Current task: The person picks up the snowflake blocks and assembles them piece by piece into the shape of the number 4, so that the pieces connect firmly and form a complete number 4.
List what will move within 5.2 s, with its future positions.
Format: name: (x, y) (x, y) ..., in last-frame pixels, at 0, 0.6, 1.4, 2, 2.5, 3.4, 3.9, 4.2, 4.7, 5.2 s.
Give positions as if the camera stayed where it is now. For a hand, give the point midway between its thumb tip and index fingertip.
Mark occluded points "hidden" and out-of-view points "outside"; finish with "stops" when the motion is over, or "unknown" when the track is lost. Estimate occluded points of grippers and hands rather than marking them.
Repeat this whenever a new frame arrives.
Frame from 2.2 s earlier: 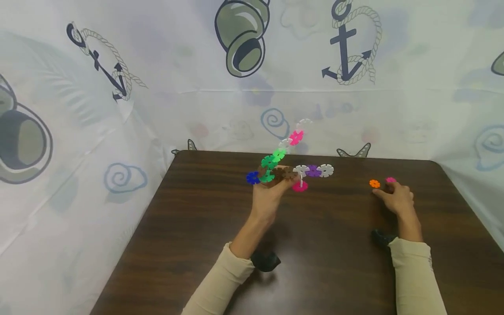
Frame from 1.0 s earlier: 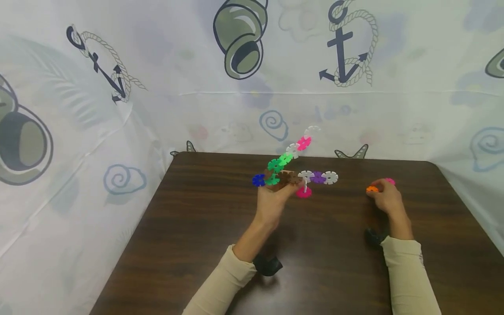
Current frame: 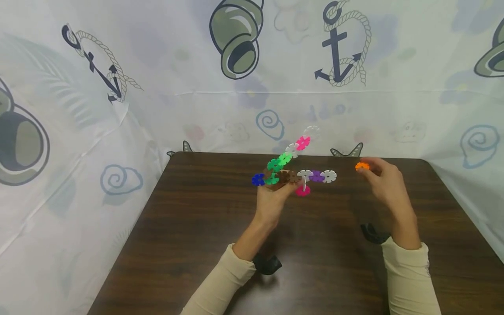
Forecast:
orange snowflake block: (362, 166) (364, 159) (339, 159) (314, 165) (307, 164) (301, 164) (300, 165) (301, 166) (303, 168) (305, 167)
right hand: (353, 164) (354, 157) (334, 159) (309, 165) (300, 167) (301, 172) (357, 199) (369, 212) (377, 213) (384, 200)

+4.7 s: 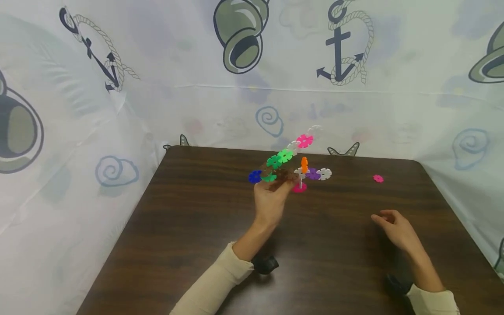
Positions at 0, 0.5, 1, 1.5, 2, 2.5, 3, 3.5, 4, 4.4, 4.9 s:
pink snowflake block: (378, 179) (378, 179) (378, 179) (378, 179) (377, 177) (373, 179) (370, 184) (360, 194) (345, 182) (349, 171) (350, 163)
right hand: (372, 211) (378, 199) (378, 188) (374, 178) (368, 174) (365, 179) (358, 183) (347, 192) (337, 178) (340, 164) (341, 158)

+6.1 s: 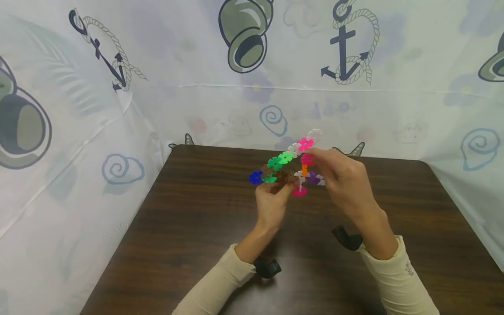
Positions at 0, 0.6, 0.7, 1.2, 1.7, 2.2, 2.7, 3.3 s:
multicolored snowflake block assembly: (289, 171) (291, 171) (292, 171) (293, 179) (296, 185) (295, 193) (292, 197) hidden
orange snowflake block: (305, 170) (305, 171) (305, 171) (309, 178) (309, 185) (306, 191) (301, 197) hidden
pink snowflake block: (309, 159) (304, 160) (305, 161) (310, 168) (310, 173) (307, 181) (302, 187) hidden
left hand: (289, 179) (291, 181) (292, 181) (295, 187) (297, 195) (295, 203) (291, 207) unknown
right hand: (303, 158) (298, 163) (301, 161) (319, 145) (315, 157) (311, 167) (306, 176) unknown

